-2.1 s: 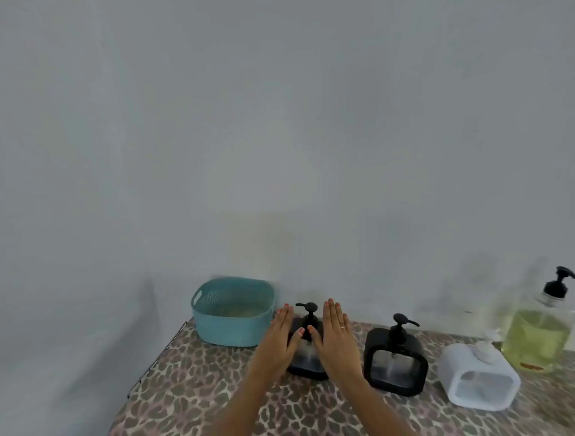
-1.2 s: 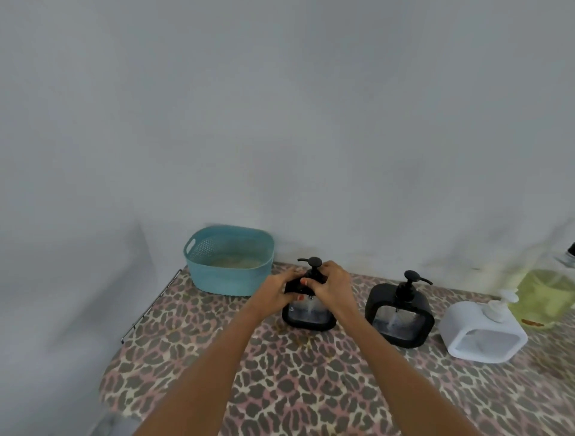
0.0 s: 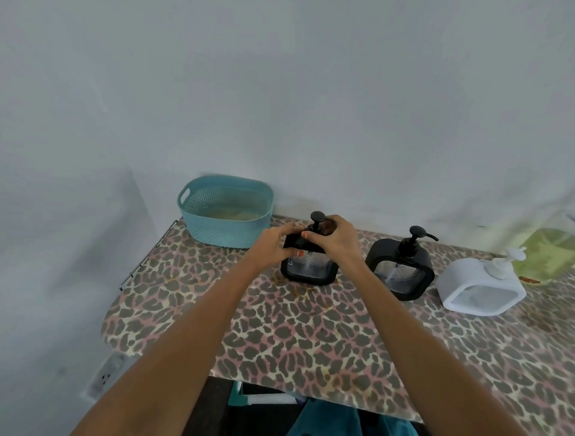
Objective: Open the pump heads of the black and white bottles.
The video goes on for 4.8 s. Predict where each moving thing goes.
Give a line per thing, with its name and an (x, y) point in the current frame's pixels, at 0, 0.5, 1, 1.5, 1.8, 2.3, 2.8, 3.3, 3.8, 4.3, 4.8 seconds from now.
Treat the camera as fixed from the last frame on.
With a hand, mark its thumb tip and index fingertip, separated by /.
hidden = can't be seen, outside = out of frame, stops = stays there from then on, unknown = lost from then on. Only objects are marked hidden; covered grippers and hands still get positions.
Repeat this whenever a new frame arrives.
small black pump head: (316, 227) (316, 227) (321, 215) (345, 181) (317, 270) (294, 307) stops
left hand: (301, 253)/(303, 227) (301, 254)/(304, 227) (302, 254)/(304, 226) (296, 255)/(303, 226) (295, 253)/(303, 224) (295, 258)/(301, 222) (369, 248)/(368, 218) (387, 264)/(391, 248) (382, 269)/(384, 252) stops
right hand: (304, 231)/(321, 218) (310, 235)/(316, 219) (311, 219)/(321, 212) (335, 179)/(338, 175) (307, 260)/(315, 262) (287, 299)/(304, 308) (395, 252)/(404, 269) (393, 242)/(407, 242) (393, 248)/(398, 241) (388, 248)/(403, 240) (388, 251)/(405, 237)

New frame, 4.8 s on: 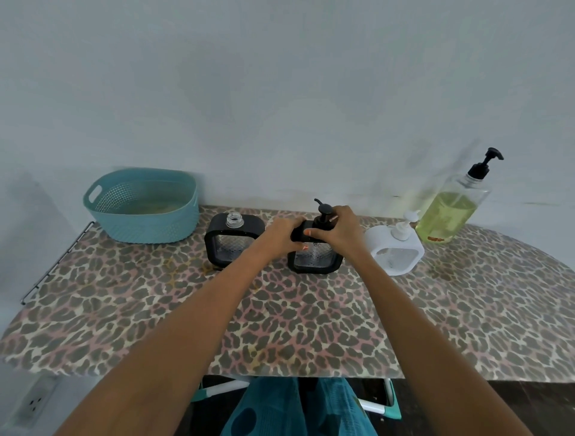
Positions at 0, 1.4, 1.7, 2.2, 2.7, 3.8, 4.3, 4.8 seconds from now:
small black pump head: (323, 218) (321, 216) (332, 198) (352, 209) (317, 297) (333, 317) stops
left hand: (305, 246)/(306, 227) (303, 246)/(306, 223) (306, 246)/(303, 221) (307, 246)/(304, 218) (313, 249)/(303, 209) (386, 248)/(387, 230) stops
right hand: (306, 228)/(322, 213) (312, 222)/(325, 213) (323, 200)/(334, 194) (335, 207)/(348, 199) (304, 292)/(321, 292) (389, 232)/(397, 234) (386, 233)/(400, 223) (392, 234)/(404, 221)

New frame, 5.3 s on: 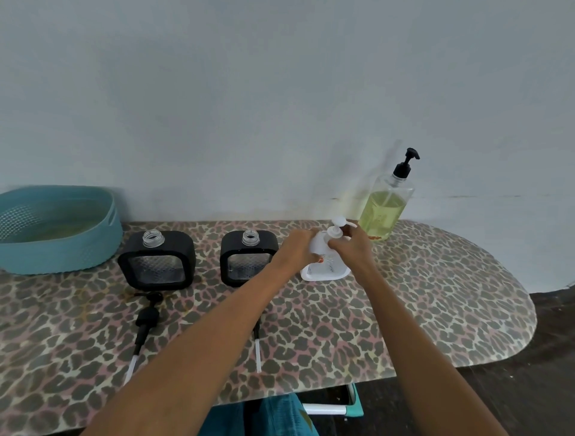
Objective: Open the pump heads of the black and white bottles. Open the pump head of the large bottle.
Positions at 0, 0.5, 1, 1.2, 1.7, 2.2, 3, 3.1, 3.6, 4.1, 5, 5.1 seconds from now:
white pump head: (335, 231) (335, 230) (334, 230) (340, 222) (378, 204) (341, 308) (336, 310) stops
large clear bottle of yellow liquid: (385, 209) (385, 209) (385, 209) (385, 209) (385, 209) (385, 209) (385, 209) (385, 209) (384, 208) (398, 200) (325, 278) (313, 292)
black pump head with long clear tube: (402, 169) (402, 169) (402, 169) (402, 169) (402, 169) (402, 169) (402, 169) (402, 169) (400, 168) (418, 159) (344, 210) (332, 233)
left hand: (322, 258)/(319, 232) (321, 257)/(320, 232) (323, 256)/(320, 230) (321, 257)/(318, 232) (321, 258)/(317, 238) (320, 258)/(317, 230) (346, 212)/(343, 201) (356, 207)/(352, 197) (392, 197)/(373, 176) (402, 193)/(389, 168) (331, 258)/(311, 219) (321, 279)/(302, 238)
right hand: (330, 241)/(332, 229) (329, 237)/(335, 226) (328, 236)/(336, 227) (332, 232)/(338, 218) (367, 202)/(371, 192) (326, 303)/(343, 303) (382, 242)/(393, 250) (393, 224)/(405, 219) (382, 202)/(399, 183) (393, 191)/(415, 176) (317, 263)/(343, 233) (309, 282)/(336, 249)

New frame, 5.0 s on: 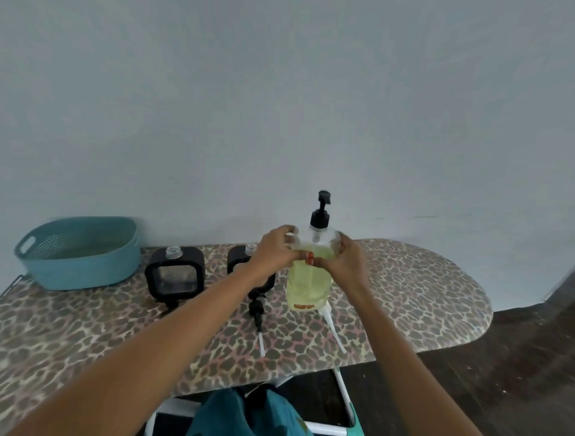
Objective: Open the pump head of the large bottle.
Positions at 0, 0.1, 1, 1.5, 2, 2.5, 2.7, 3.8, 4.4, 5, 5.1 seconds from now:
large clear bottle of yellow liquid: (311, 271) (302, 286) (293, 295) stops
black pump head with long clear tube: (320, 218) (313, 235) (306, 244) (305, 243) (303, 244) (302, 244) (302, 245) (303, 246) (321, 211) (368, 173) (374, 170)
left hand: (313, 255)/(298, 229) (308, 272)/(291, 245) (308, 280)/(293, 250) (307, 281)/(294, 250) (306, 279)/(292, 247) (306, 281)/(292, 249) stops
right hand: (304, 258)/(321, 237) (298, 273)/(318, 250) (291, 247)/(297, 245) (292, 250)/(295, 245) (290, 255)/(300, 230) (291, 250)/(306, 235) (299, 252)/(305, 236) (289, 249)/(308, 237) (315, 212)/(317, 198) (362, 172)/(366, 158) (368, 169)/(372, 157)

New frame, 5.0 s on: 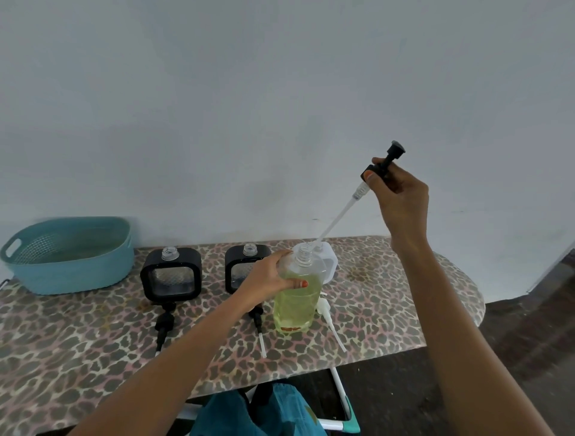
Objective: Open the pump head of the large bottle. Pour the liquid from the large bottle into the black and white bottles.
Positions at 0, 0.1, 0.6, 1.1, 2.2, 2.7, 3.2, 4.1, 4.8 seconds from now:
black pump head with long clear tube: (375, 174) (381, 172) (398, 169) (410, 170) (414, 311) stops
left hand: (309, 285)/(292, 252) (308, 285)/(292, 252) (310, 286)/(291, 253) (311, 287)/(291, 253) (306, 286)/(292, 250) (314, 286)/(295, 252) (309, 285)/(293, 251) (168, 285)/(154, 257) (175, 274)/(153, 250)
right hand: (367, 172)/(370, 159) (373, 169)/(376, 158) (391, 166)/(396, 153) (404, 168)/(407, 155) (402, 295)/(414, 311) (352, 260)/(355, 255) (295, 309)/(293, 281) (293, 316)/(295, 282) (286, 308)/(300, 280)

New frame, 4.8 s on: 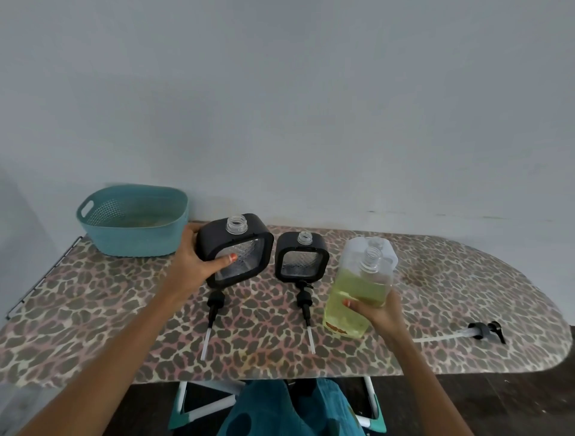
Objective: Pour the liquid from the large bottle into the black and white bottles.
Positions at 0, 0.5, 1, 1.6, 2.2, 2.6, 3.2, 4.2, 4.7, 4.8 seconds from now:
black square dispenser bottle: (235, 252) (241, 293) (236, 292) (232, 304) (243, 312) (249, 310) stops
large clear bottle of yellow liquid: (358, 295) (349, 288) (320, 262) (316, 253) (318, 259) (322, 263) (326, 263) (330, 258) stops
left hand: (234, 256)/(214, 230) (239, 295)/(224, 265) (241, 294)/(222, 262) (241, 306)/(230, 268) (254, 307)/(242, 268) (251, 301)/(249, 267) (255, 302)/(251, 269) stops
right hand: (344, 308)/(358, 278) (333, 296)/(360, 262) (307, 277)/(328, 239) (309, 272)/(319, 233) (312, 272)/(321, 240) (319, 272)/(323, 242) (330, 278)/(324, 244) (339, 270)/(329, 239) stops

